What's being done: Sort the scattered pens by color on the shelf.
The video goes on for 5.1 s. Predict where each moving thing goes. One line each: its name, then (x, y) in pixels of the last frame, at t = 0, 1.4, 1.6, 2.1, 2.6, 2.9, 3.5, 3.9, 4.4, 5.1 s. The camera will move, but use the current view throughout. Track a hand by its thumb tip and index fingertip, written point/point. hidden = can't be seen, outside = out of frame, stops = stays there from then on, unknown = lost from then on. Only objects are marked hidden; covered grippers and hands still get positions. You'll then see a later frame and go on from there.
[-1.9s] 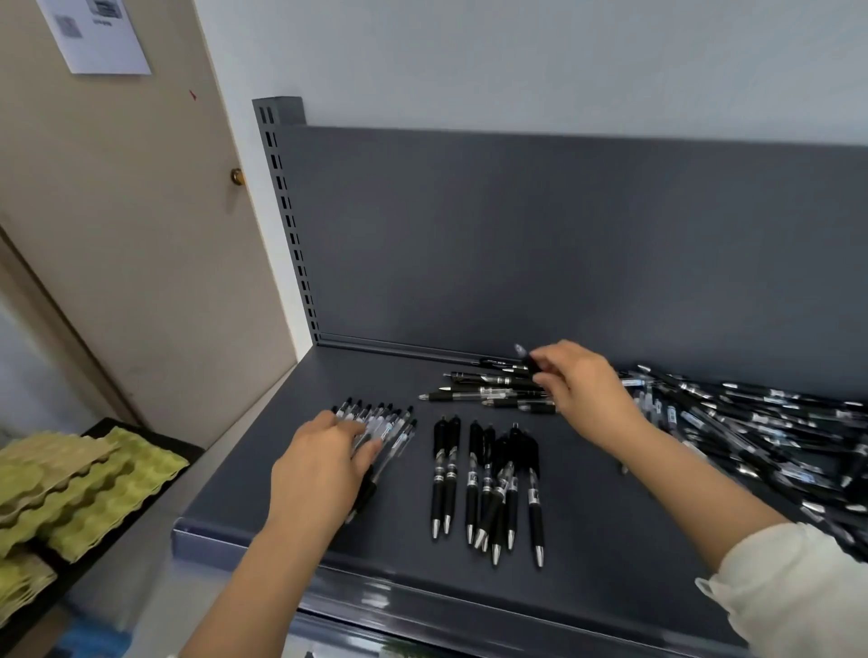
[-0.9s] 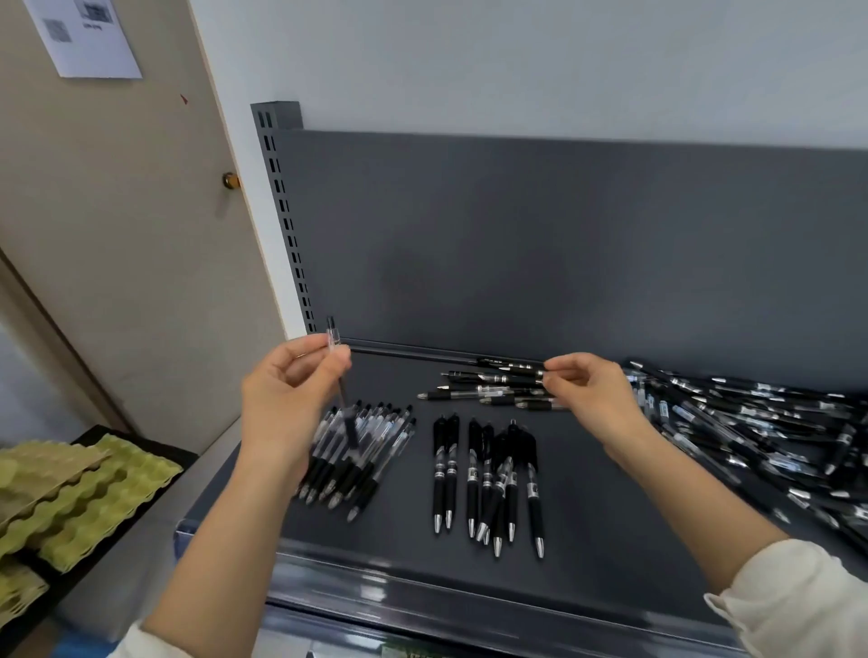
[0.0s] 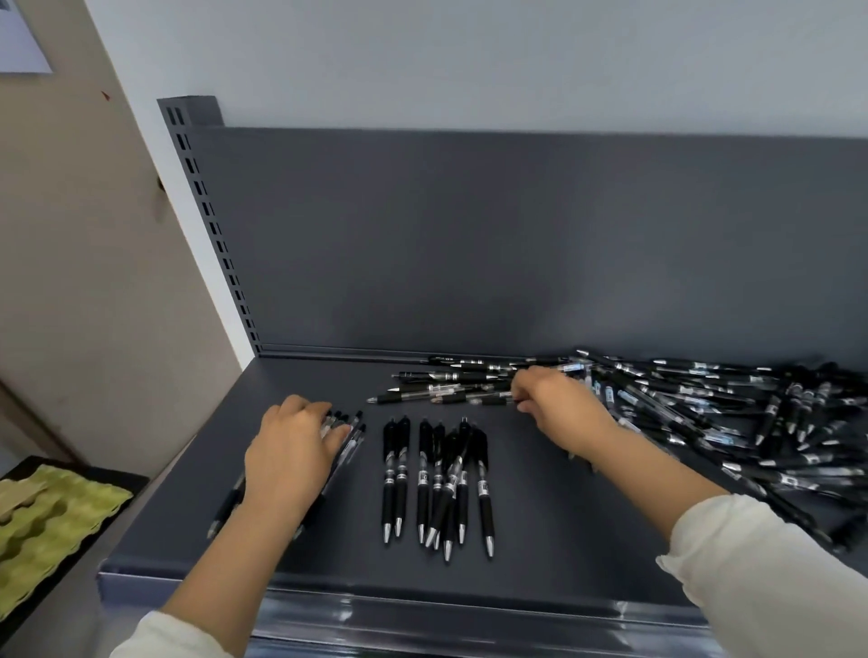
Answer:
clear pen with black grip: hidden (575, 414) (569, 413) (340, 424) (255, 459) (256, 455) hidden hidden hidden hidden
clear pen with black grip: hidden (756, 392) (731, 394) (466, 402) (325, 453) (329, 461) hidden hidden hidden hidden
clear pen with black grip: hidden hidden hidden hidden hidden hidden (590, 410) (595, 404) (536, 376) (271, 443)
clear pen with black grip: hidden (654, 445) (654, 445) (654, 445) (654, 445) (654, 445) (654, 445) (647, 436) (623, 411) (370, 438)
left hand: (343, 419)/(326, 401) (581, 445)/(558, 432) (557, 433)/(547, 436) (320, 465)/(318, 448) (257, 481)/(259, 462) (270, 470)/(269, 455) (570, 440)/(554, 419) (604, 423)/(577, 414) (511, 411)/(527, 420) (260, 473)/(261, 450)
right hand: (526, 401)/(516, 393) (731, 404)/(740, 399) (714, 404)/(719, 400) (475, 421)/(465, 411) (353, 446)/(323, 443) (355, 441)/(340, 426) (637, 419)/(635, 405) (658, 445)/(662, 439) (624, 413)/(613, 406) (364, 432)/(368, 424)

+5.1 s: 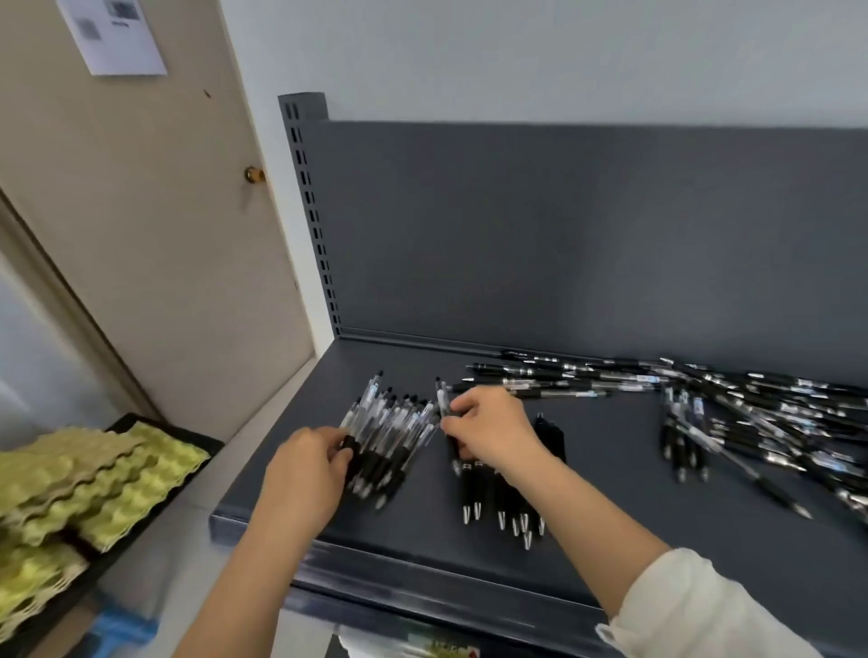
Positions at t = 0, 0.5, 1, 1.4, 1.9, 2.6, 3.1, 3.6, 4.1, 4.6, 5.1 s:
clear pen with black grip: (448, 423) (399, 427) hidden hidden hidden hidden hidden hidden hidden hidden hidden
group of black pens: (509, 491) (509, 491) (511, 469) (581, 469) (611, 479) (610, 485) stops
clear pen with black grip: (743, 468) (743, 468) (743, 468) (743, 468) (743, 468) (743, 468) (743, 468) (763, 458) (774, 446) (788, 432) (721, 415)
small bunch of clear pens: (685, 434) (685, 434) (685, 434) (685, 434) (685, 434) (685, 434) (685, 434) (685, 434) (697, 428) (700, 403) (694, 410)
left hand: (347, 444)/(347, 424) (358, 442)/(358, 427) (412, 442)/(386, 400) (417, 459)/(425, 415) (420, 435)/(410, 393) (423, 442)/(388, 397) (444, 418)/(414, 377) (690, 446)/(667, 429) (715, 450)/(674, 433) (720, 426)/(692, 429) (710, 435)/(706, 445)
right hand: (444, 416)/(447, 410) (396, 423)/(404, 412) (444, 448)/(463, 404) (532, 451)/(534, 406) (564, 465)/(559, 416) (551, 484)/(558, 421) (672, 451)/(679, 415) (777, 479)/(777, 464) (781, 461)/(782, 446) (796, 444)/(791, 430) (711, 413)/(701, 411)

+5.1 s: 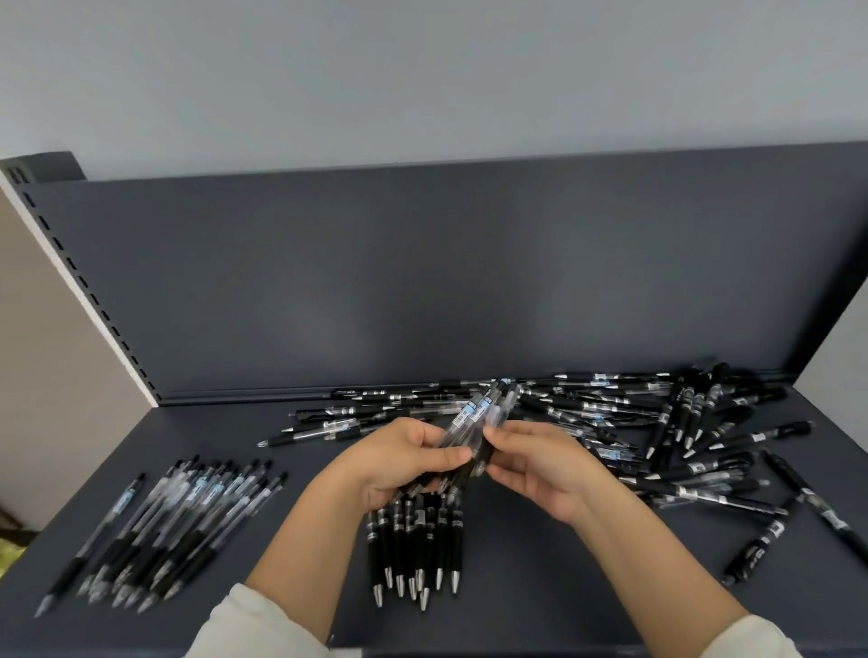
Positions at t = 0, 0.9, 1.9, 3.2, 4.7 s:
clear pen with black grip: (494, 429) (230, 530) (251, 529) hidden hidden
small bunch of clear pens: (458, 431) (165, 514) (229, 513) hidden hidden
clear pen with black grip: (312, 433) (312, 433) (312, 433) (307, 434) (214, 512)
black pen with silver band: hidden hidden hidden (334, 389) (335, 424)
left hand: (474, 453)/(473, 464) (182, 524)/(140, 555) (241, 478)/(223, 437) (274, 433)/(283, 421) (222, 521)/(216, 493)
right hand: (478, 430)/(471, 430) (228, 521)/(239, 505) (250, 526)/(270, 488) (354, 398)/(354, 386) (340, 451)/(337, 450)

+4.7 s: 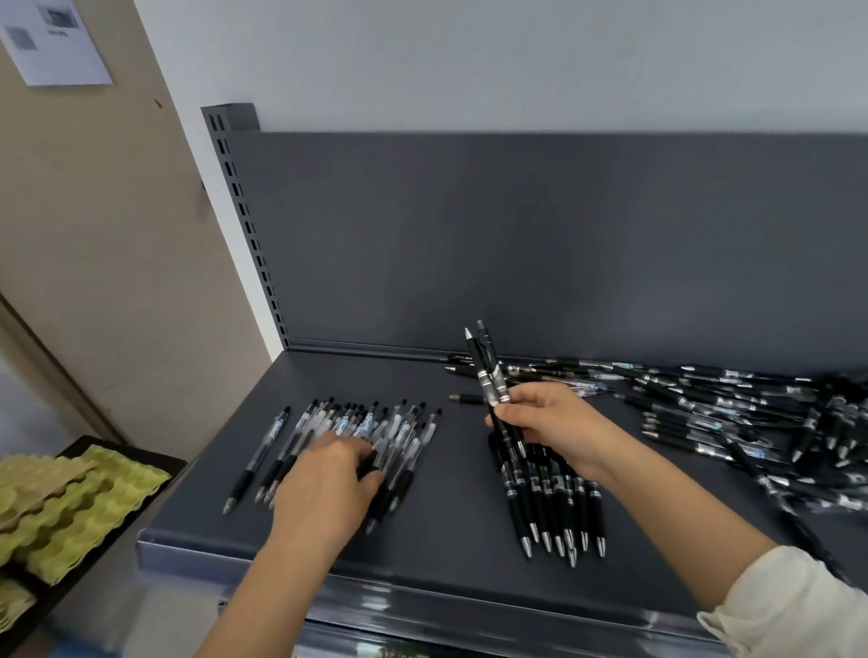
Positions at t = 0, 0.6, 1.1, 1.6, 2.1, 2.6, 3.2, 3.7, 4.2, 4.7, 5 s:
black pen with silver band: (487, 384) (542, 410) (541, 469) (537, 487) hidden hidden hidden hidden hidden hidden hidden
black pen with silver band: (499, 380) (567, 420) (634, 471) (624, 493) (622, 496) hidden hidden hidden hidden hidden hidden
black pen with silver band: hidden (796, 514) (796, 514) (796, 514) (774, 476) (828, 539) (866, 495) (862, 452) (842, 438) (757, 433) (613, 444)
black pen with silver band: hidden outside outside outside outside outside outside outside outside outside (697, 485)
black pen with white label: hidden outside outside outside outside outside outside outside outside outside (687, 455)
left hand: (380, 457)/(370, 432) (544, 402)/(545, 402) (535, 467)/(545, 448) (509, 510)/(546, 500) (580, 474)/(600, 467) (789, 515)/(815, 488) (863, 497)/(846, 467) (850, 455)/(812, 456) (824, 452)/(808, 457) (740, 427)/(738, 446) (605, 443)/(612, 460)
right hand: (492, 410)/(486, 408) (558, 455)/(543, 452) (617, 477)/(615, 450) (609, 487)/(617, 459) (713, 492)/(724, 467) (806, 535)/(800, 516) outside outside outside outside (687, 477)/(690, 500)

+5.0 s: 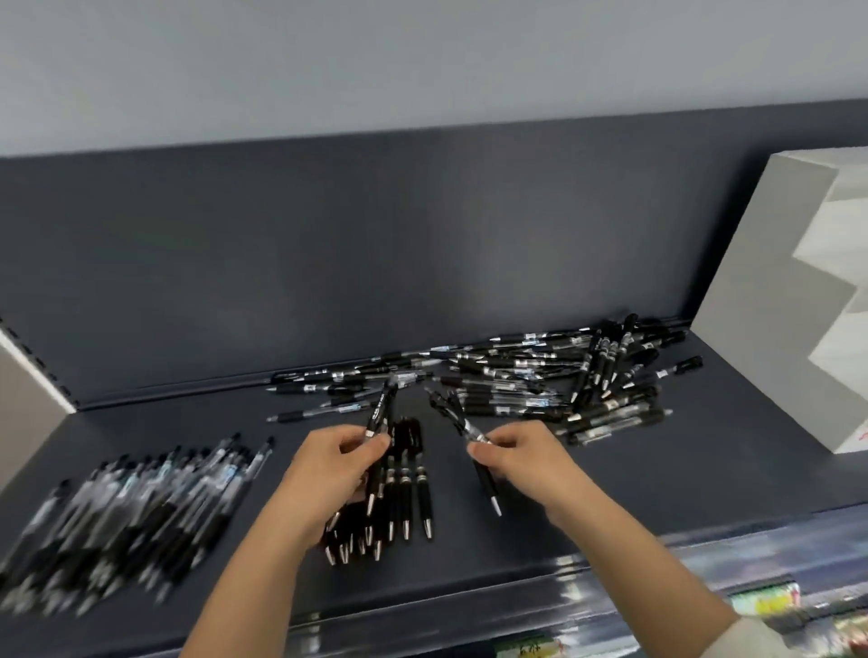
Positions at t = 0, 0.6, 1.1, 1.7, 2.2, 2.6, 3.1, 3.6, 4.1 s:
black pen with silver band: (376, 434) (388, 442) (395, 468) hidden hidden hidden hidden hidden hidden
black pen with silver band: (475, 448) (425, 465) (427, 473) hidden hidden hidden hidden hidden hidden
black pen with white label: (461, 423) (437, 450) (439, 465) (462, 469) stops
black pen with silver band: hidden (497, 412) (497, 412) (497, 412) (514, 415) (439, 381) (417, 460) hidden hidden
clear pen with black grip: hidden hidden hidden hidden hidden (506, 409) (503, 407) (478, 395) (371, 376)
left hand: (388, 432)/(396, 447) (396, 448)/(383, 486) (407, 448)/(379, 424) (469, 410)/(463, 383) (489, 399)/(488, 391) (424, 390)/(422, 374) (436, 456)/(427, 436) (470, 405)/(468, 371) (367, 386)/(372, 393)
right hand: (466, 442)/(475, 463) (441, 455)/(454, 439) (435, 458)/(435, 435) (532, 415)/(530, 386) (554, 425)/(536, 394) (532, 414)/(531, 386) (526, 415)/(527, 401) (485, 397)/(474, 386) (518, 387)/(515, 377)

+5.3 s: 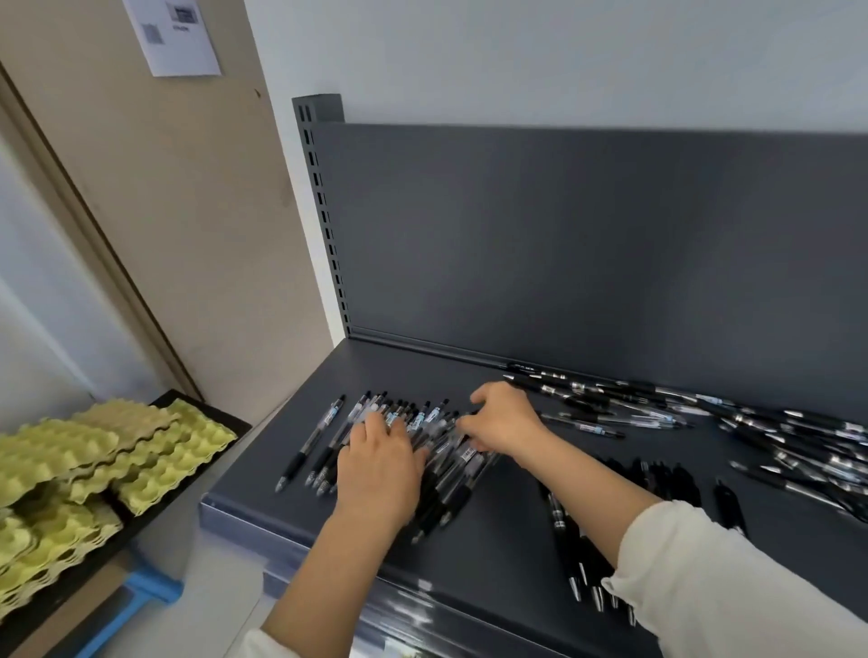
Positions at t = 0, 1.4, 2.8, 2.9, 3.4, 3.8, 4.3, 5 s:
clear pen with black grip: (580, 425) (571, 425) (480, 402) (437, 403) (396, 430) hidden hidden hidden
clear pen with black grip: hidden (644, 428) (508, 401) (469, 399) (441, 446) hidden hidden hidden
black pen with silver band: hidden hidden hidden hidden (580, 402) (552, 391) (558, 393) (575, 417)
left hand: (423, 437)/(398, 414) (543, 409)/(554, 399) (465, 423)/(483, 422) (429, 422)/(435, 436) (411, 439)/(395, 420) (451, 428)/(437, 409) (529, 395)/(529, 372) (549, 400)/(553, 396)
right hand: (466, 423)/(473, 411) (672, 437)/(674, 424) (506, 412)/(519, 387) (472, 409)/(481, 377) (481, 415)/(478, 395) (577, 402)/(570, 388) (592, 403)/(594, 386) (621, 400)/(615, 382)

